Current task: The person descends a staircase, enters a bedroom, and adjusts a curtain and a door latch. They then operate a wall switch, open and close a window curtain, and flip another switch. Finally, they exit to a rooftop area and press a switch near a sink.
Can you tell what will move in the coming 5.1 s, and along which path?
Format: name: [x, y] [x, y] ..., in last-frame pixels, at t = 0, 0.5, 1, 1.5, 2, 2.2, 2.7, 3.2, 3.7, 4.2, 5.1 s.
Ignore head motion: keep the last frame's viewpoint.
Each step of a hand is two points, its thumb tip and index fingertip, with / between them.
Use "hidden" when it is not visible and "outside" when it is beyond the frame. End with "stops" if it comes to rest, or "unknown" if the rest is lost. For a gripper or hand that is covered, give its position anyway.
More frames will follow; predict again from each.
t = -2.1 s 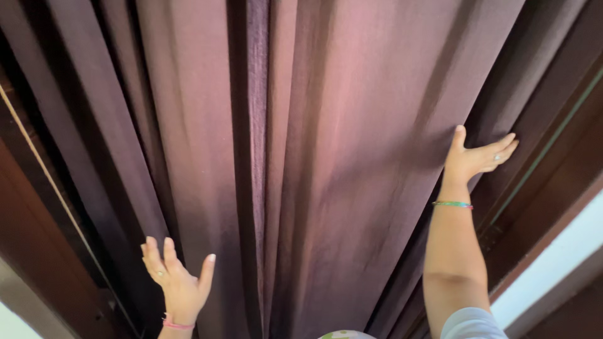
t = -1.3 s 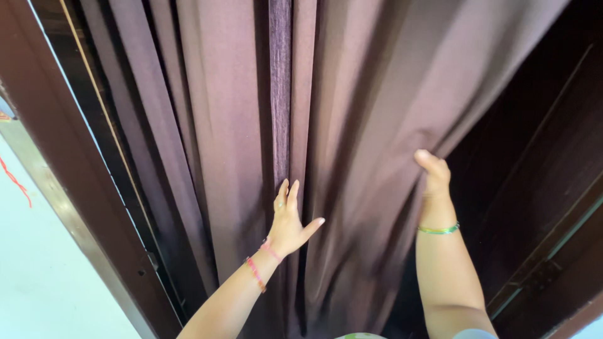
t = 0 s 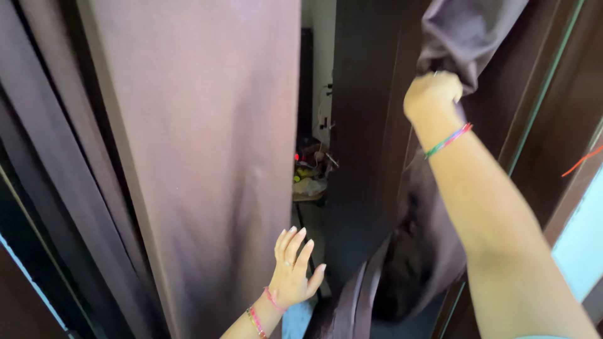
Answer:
mauve curtain panel: [443, 141] [271, 205] [271, 205] [271, 205] [271, 205] [271, 205] hidden hidden hidden hidden hidden
mauve curtain panel: [174, 160] [174, 160] [135, 189] [421, 182] [463, 184] [420, 182] hidden hidden hidden hidden hidden
left hand: [324, 264]/[314, 240] [131, 239]/[73, 246] [204, 255]/[181, 237] [196, 253]/[193, 235] [191, 270]/[190, 251] [187, 264]/[186, 249] [141, 248]/[134, 235] [49, 259]/[40, 245] [29, 244]/[11, 230] [26, 246]/outside [28, 241]/outside
right hand: [430, 94]/[434, 90] [290, 163]/[303, 126] [100, 193]/[127, 139] [439, 32]/[459, 13] [460, 172]/[480, 144] [420, 175]/[438, 155] [193, 185]/[189, 177] [15, 227]/outside outside outside outside

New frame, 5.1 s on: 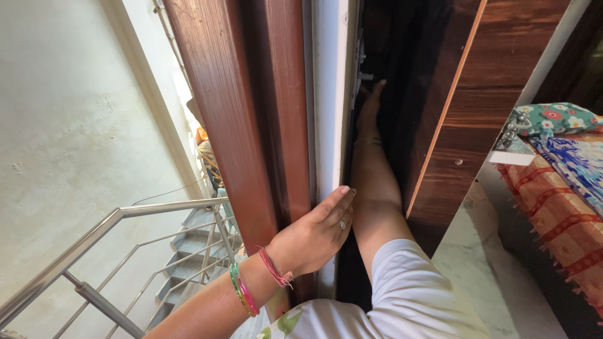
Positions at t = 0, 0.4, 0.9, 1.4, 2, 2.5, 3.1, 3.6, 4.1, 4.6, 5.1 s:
left hand: [334, 240]/[345, 203] [339, 239]/[348, 200] [340, 236]/[349, 200] [340, 235]/[349, 196] [334, 236]/[341, 197] [334, 236]/[339, 208] outside outside unknown
right hand: [384, 81]/[374, 81] [384, 69]/[370, 71] [387, 58]/[381, 56] [385, 47]/[364, 55] [373, 76]/[370, 74] [394, 268]/[409, 229] outside unknown

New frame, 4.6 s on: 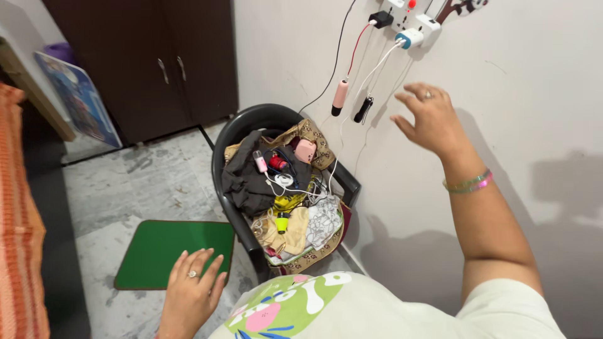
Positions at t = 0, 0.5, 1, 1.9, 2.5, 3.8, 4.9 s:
left hand: [223, 277]/[221, 259] [242, 177]/[244, 163] [241, 143]/[244, 133] [229, 172]/[229, 158] [172, 323]/[158, 308] unknown
right hand: [396, 120]/[399, 98] [422, 5]/outside outside [340, 86]/[351, 72] [258, 229]/[253, 209] unknown

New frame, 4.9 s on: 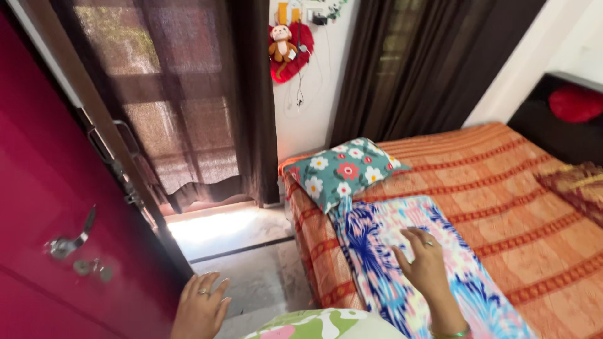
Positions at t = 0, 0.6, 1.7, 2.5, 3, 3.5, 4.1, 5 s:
sheer dark brown curtain: [179, 94] [179, 94] [176, 71] [182, 56] [234, 32] [98, 10] [90, 13] [193, 43]
left hand: [228, 298]/[227, 277] [208, 206]/[206, 193] [183, 62]/[161, 51] [166, 61]/[155, 59] [181, 79]/[178, 70] [169, 94]/[166, 89] [158, 78]/[140, 67] [201, 73]/[197, 62]
right hand: [394, 247]/[403, 231] [283, 139]/[284, 125] [215, 92]/[212, 92] [192, 65]/[200, 51] outside outside [114, 34]/[110, 18] [241, 28]/[242, 21]

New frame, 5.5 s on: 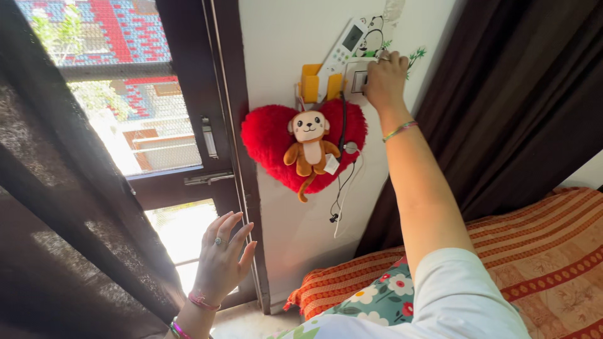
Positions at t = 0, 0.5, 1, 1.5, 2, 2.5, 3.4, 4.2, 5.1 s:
dark brown curtain panel: [466, 122] [466, 122] [466, 122] [466, 122] [466, 122] [465, 118] [506, 72] [465, 142] [448, 56]
left hand: [252, 244]/[250, 224] [264, 239]/[263, 220] [352, 244]/[360, 232] [401, 220]/[408, 210] [411, 212]/[418, 202] [414, 215]/[422, 203] [378, 217]/[384, 201] [336, 274]/[339, 257] [431, 268]/[430, 255]
right hand: [368, 84]/[373, 73] [366, 80]/[376, 69] [474, 139]/[508, 140] [499, 148]/[509, 138] [497, 136]/[513, 135] [482, 146]/[460, 132] [483, 63]/[493, 62] [423, 159]/[442, 146] [441, 167]/[433, 165]

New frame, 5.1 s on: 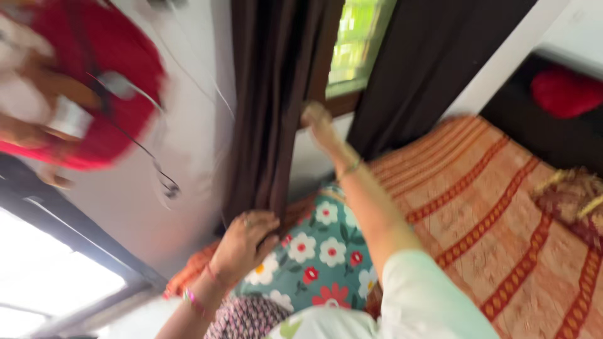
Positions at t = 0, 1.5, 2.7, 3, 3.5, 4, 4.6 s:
dark brown curtain panel: [429, 66] [335, 115] [313, 94] [261, 77] [311, 65] [304, 16] [289, 89]
left hand: [275, 245]/[274, 228] [280, 191]/[281, 173] [282, 70]/[279, 29] [198, 13]/[227, 14] [242, 113]/[250, 67] [150, 167]/[151, 136] [180, 207]/[186, 199]
right hand: [310, 109]/[304, 107] [315, 157]/[312, 157] [303, 120]/[314, 99] [413, 66]/[406, 77] [351, 102]/[360, 99] outside [254, 127]/[291, 106]

